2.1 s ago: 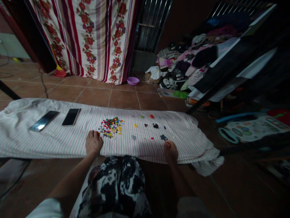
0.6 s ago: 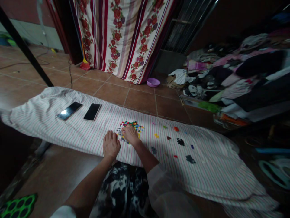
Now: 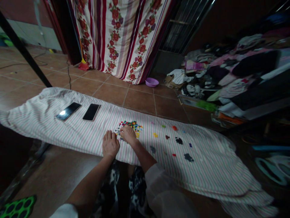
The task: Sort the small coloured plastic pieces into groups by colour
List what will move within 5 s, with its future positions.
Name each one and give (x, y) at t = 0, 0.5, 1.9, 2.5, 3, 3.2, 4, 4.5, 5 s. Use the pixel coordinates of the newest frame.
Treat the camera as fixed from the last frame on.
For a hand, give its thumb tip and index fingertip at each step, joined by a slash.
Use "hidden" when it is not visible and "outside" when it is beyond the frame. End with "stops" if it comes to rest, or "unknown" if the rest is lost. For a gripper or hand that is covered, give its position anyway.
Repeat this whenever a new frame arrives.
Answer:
small light grey plastic piece: (120, 130) (122, 128) (128, 131) (140, 129) (142, 129) (143, 129) (153, 135) (152, 144) (151, 144)
right hand: (121, 132)/(120, 132) (123, 132)/(121, 131) (130, 134)/(127, 132) (141, 133)/(139, 131) (143, 133)/(141, 130) (144, 133)/(141, 130) (153, 138)/(152, 137) (156, 147)/(151, 147) (155, 147)/(149, 146)

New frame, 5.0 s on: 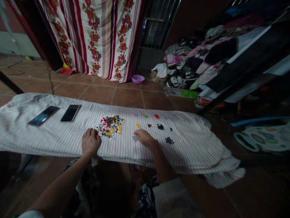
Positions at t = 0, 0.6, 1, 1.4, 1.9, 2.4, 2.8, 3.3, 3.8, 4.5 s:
small light grey plastic piece: hidden hidden hidden hidden hidden hidden (99, 123) (105, 120) (115, 118) (133, 133)
right hand: (138, 136)/(133, 136) (136, 135)/(132, 136) (134, 131)/(130, 133) (116, 127)/(112, 128) (101, 127)/(99, 127) (101, 126)/(100, 128) (102, 124)/(99, 124) (104, 123)/(105, 121) (116, 122)/(115, 119) (137, 134)/(132, 134)

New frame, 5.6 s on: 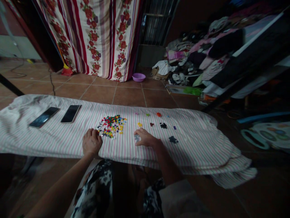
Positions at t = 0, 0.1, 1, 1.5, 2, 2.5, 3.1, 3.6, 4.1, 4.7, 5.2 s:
small dark grey plastic piece: hidden hidden hidden hidden hidden hidden (100, 122) (105, 119) (124, 117) (150, 118) (159, 119)
right hand: (137, 146)/(134, 137) (137, 144)/(134, 137) (137, 142)/(135, 137) (134, 136)/(133, 133) (106, 126)/(104, 126) (102, 124)/(100, 125) (101, 124)/(100, 125) (108, 123)/(104, 122) (125, 119)/(123, 119) (151, 120)/(148, 118) (159, 121)/(158, 119)

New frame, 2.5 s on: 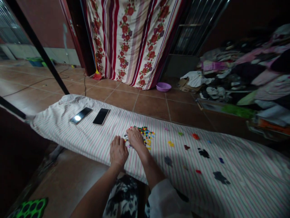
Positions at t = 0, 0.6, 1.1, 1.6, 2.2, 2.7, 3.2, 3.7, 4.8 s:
small dark grey plastic piece: hidden (126, 131) (132, 129) (153, 132) (185, 140) (197, 144) (212, 149) (207, 149) (223, 172)
right hand: (128, 133)/(125, 135) (127, 134)/(125, 134) (134, 134)/(130, 132) (154, 134)/(151, 133) (188, 144)/(182, 139) (198, 147)/(195, 143) (212, 149)/(209, 147) (209, 151)/(204, 147) (228, 178)/(218, 173)

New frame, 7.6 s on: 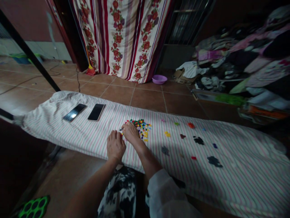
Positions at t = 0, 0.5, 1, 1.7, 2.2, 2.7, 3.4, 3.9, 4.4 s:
small dark grey plastic piece: hidden (123, 126) (135, 125) (170, 131) (190, 137) (212, 149) (220, 166) hidden hidden
right hand: (124, 129)/(122, 130) (125, 129)/(122, 128) (137, 128)/(134, 127) (172, 134)/(169, 133) (192, 140)/(190, 138) (217, 153)/(209, 149) (230, 174)/(221, 170) (227, 173)/(220, 168) (220, 165)/(219, 164)

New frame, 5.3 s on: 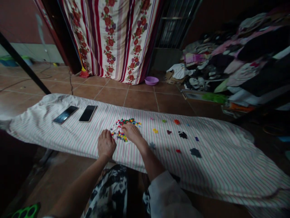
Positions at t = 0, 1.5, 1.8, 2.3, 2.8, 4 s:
small dark grey plastic piece: hidden (122, 124) (126, 125) (137, 126) (163, 131) (202, 151)
right hand: (124, 129)/(121, 130) (123, 127)/(121, 126) (128, 128)/(125, 127) (138, 129)/(136, 130) (165, 133)/(161, 133) (206, 156)/(199, 152)

